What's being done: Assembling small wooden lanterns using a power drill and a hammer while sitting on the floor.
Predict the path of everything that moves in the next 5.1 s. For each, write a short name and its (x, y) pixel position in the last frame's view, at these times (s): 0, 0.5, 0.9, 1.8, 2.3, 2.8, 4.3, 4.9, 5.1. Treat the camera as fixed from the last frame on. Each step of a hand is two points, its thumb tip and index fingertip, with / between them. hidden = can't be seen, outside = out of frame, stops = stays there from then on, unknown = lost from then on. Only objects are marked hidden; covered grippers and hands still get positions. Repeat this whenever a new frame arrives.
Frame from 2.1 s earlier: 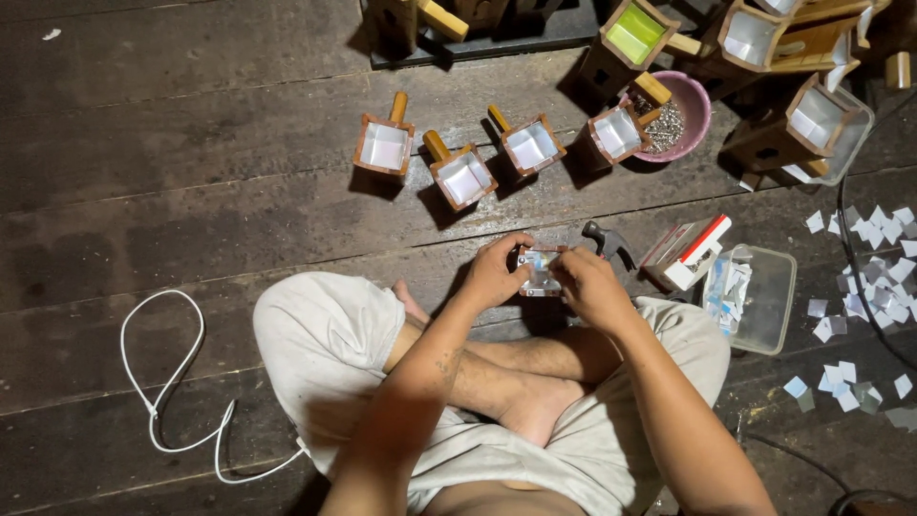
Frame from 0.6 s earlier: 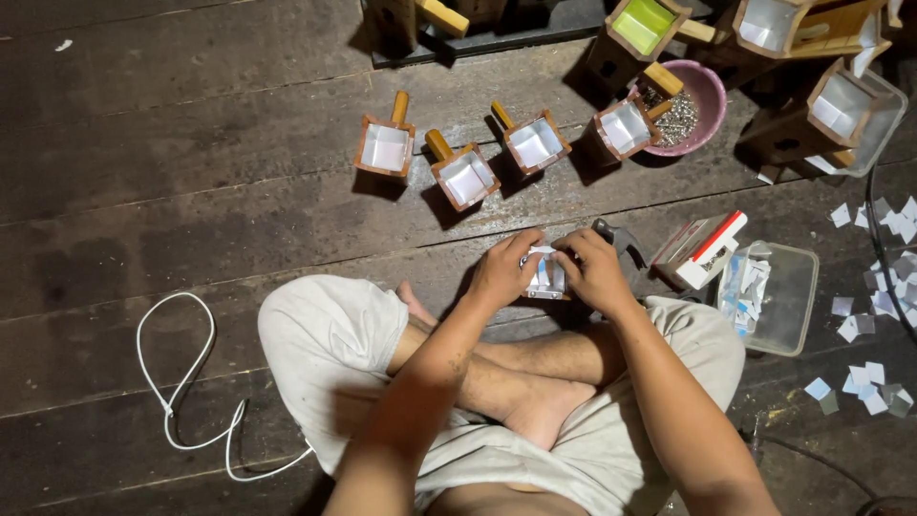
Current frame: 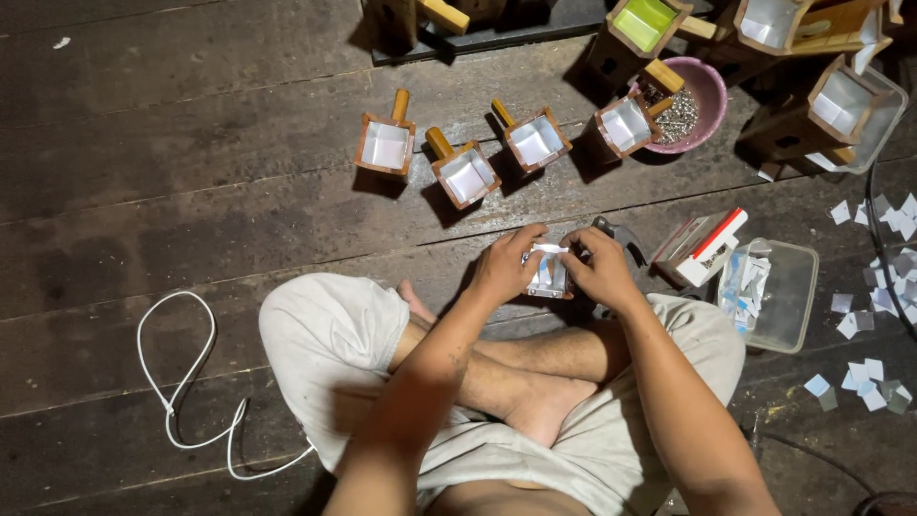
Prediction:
red power drill: hidden (749, 460) (749, 460) hidden hidden outside (606, 251) (580, 234) (579, 233)
right hand: (561, 258)/(564, 250) (563, 251)/(565, 250) (598, 277)/(610, 264) unknown

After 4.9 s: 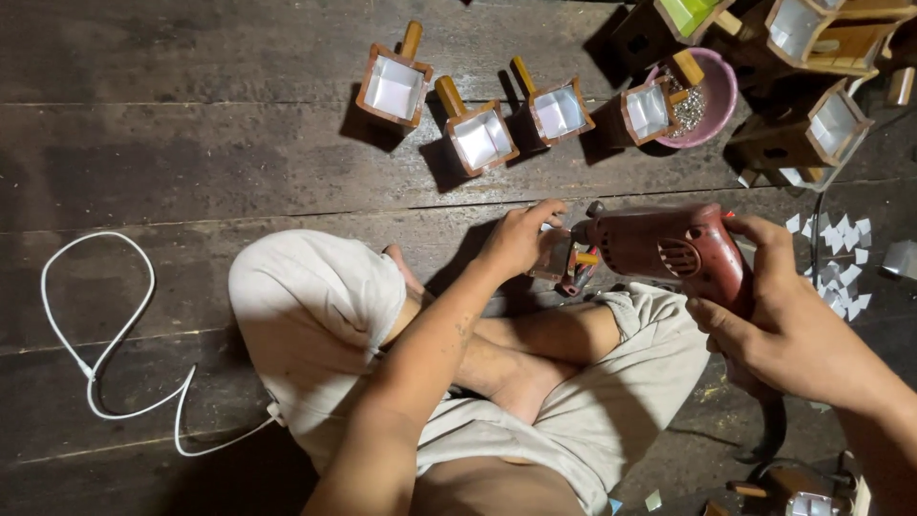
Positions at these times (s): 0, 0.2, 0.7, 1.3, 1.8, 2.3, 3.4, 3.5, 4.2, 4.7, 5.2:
red power drill: (673, 251) (671, 249) (681, 270) (697, 274) (683, 267) (682, 265) (670, 254) (671, 255) (768, 312) outside outside
right hand: (710, 312)/(739, 221) (711, 309)/(739, 220) (710, 321)/(740, 227) (711, 334)/(753, 254) (699, 330)/(745, 250) (699, 332)/(741, 252) (699, 324)/(744, 251) (695, 323)/(742, 248) (734, 366)/(793, 279) outside/(745, 485) (664, 494)/(695, 509)

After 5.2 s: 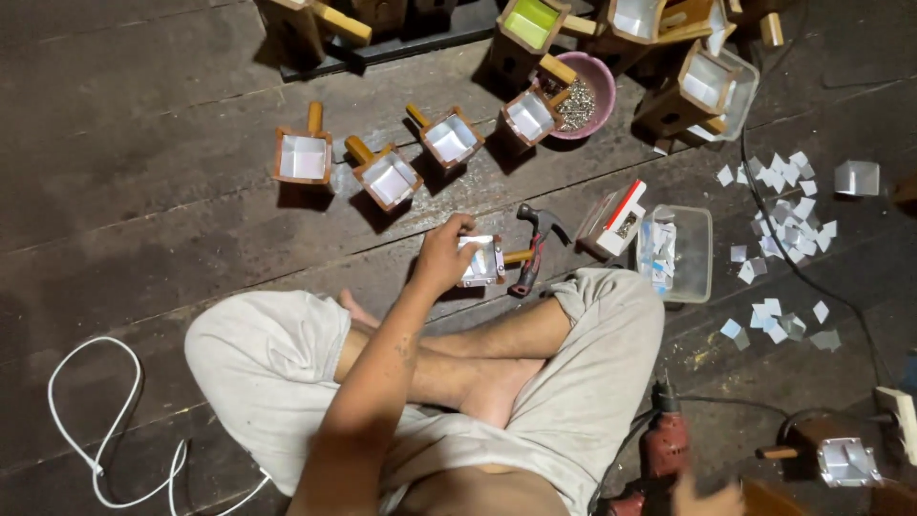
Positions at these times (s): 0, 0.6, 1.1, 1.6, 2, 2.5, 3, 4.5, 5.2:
claw hammer with red and black handle: (534, 248) (534, 248) (534, 248) (534, 248) (534, 248) (534, 248) (534, 248) (487, 237) (458, 238)
right hand: (686, 470)/(722, 477) (612, 229)/(622, 228) (615, 223)/(626, 222) (615, 220)/(628, 217) (627, 221)/(631, 218) (592, 230)/(598, 222) (489, 228)/(490, 225) (516, 272)/(532, 257) (505, 278)/(518, 261)

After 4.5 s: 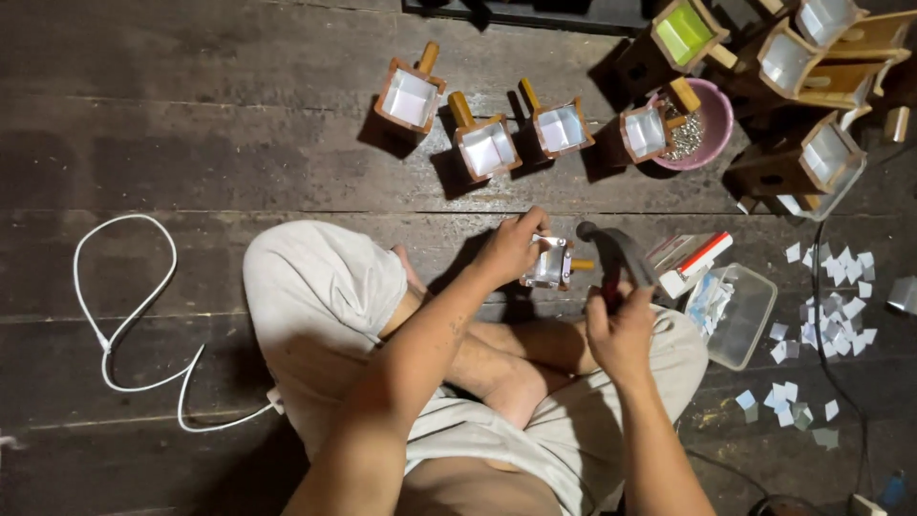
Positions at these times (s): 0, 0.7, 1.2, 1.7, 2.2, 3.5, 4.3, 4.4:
claw hammer with red and black handle: (613, 267) (579, 257) (593, 261) (631, 246) (635, 259) stops
left hand: (542, 247)/(543, 232) (540, 243)/(541, 231) (541, 241)/(537, 231) (543, 245)/(540, 224) (536, 246)/(536, 228) (543, 250)/(539, 235) (533, 245)/(521, 229) (534, 243)/(522, 226)
right hand: (591, 296)/(613, 288) (569, 296)/(588, 284) (572, 287)/(590, 274) (622, 252)/(631, 244) (743, 268)/(753, 262) (661, 275)/(686, 257) (664, 263)/(672, 255) (611, 259)/(614, 247)

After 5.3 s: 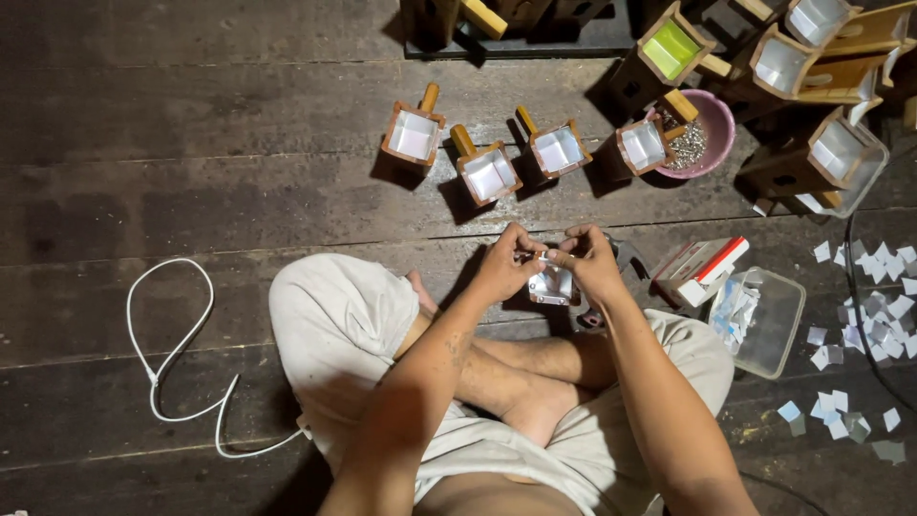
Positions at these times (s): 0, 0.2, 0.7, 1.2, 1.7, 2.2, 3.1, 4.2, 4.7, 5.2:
wooden lantern with peg handle: (550, 281) (554, 280) (550, 275) (556, 279) (553, 284) (557, 277) (563, 287) (555, 272) (753, 348) outside
claw hammer with red and black handle: (616, 265) (616, 265) (615, 264) (607, 292) (588, 283) (592, 280) (642, 264) (631, 274) stops
left hand: (541, 264)/(524, 246) (540, 265)/(525, 248) (538, 261)/(537, 251) (541, 266)/(538, 256) (537, 265)/(536, 258) (538, 261)/(533, 252) (551, 273)/(572, 261) (558, 259)/(575, 234) (505, 240)/(514, 227) (510, 257)/(518, 244)
right hand: (547, 257)/(567, 235) (586, 249)/(598, 243) (610, 265)/(622, 269) (584, 319)/(612, 291) (565, 314)/(585, 287) (568, 310)/(586, 282) (638, 259)/(654, 247) (587, 300)/(590, 257) (725, 399)/(719, 385) outside

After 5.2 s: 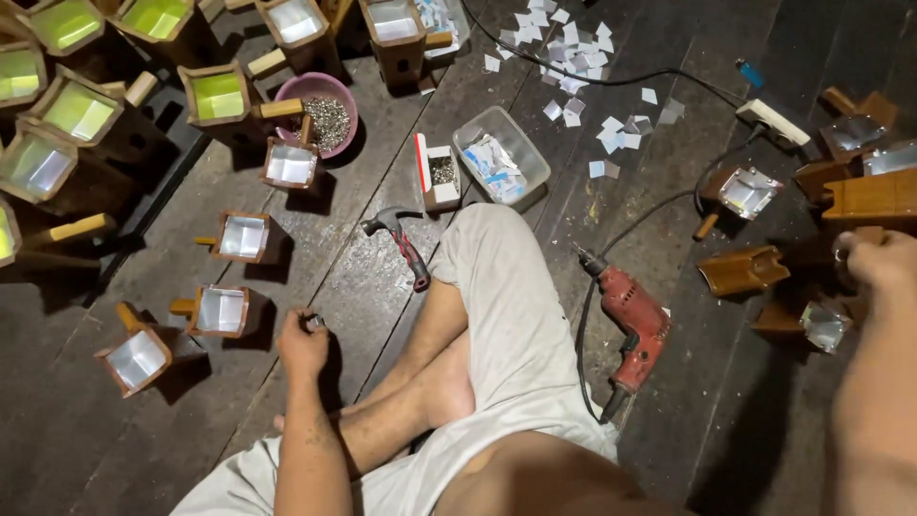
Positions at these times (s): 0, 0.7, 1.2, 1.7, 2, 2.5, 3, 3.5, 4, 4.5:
wooden lantern with peg handle: (874, 201) (834, 185) hidden hidden hidden hidden hidden hidden hidden hidden
wooden lantern with peg handle: (291, 166) (291, 166) (291, 166) (292, 166) (342, 273) (353, 285) (352, 285) (356, 296) (359, 297) (362, 305)
small blue and white metal strip: hidden hidden hidden hidden hidden hidden hidden (463, 169) (328, 304) (325, 300)
left hand: (313, 330)/(309, 315) (306, 336)/(303, 324) (308, 330)/(307, 322) (301, 337)/(295, 324) (310, 329)/(305, 317) (310, 331)/(298, 315) (338, 302)/(306, 288) (341, 317)/(309, 293) (332, 325)/(303, 302) (330, 317)/(305, 295)
right hand: (845, 241)/(861, 243) (811, 219)/(843, 217) (441, 166)/(442, 143) (310, 179)/(303, 181) (345, 287)/(342, 289) (497, 129)/(500, 115) (507, 165)/(508, 159) (469, 163)/(469, 147) (345, 295)/(337, 291) (339, 284)/(330, 286)

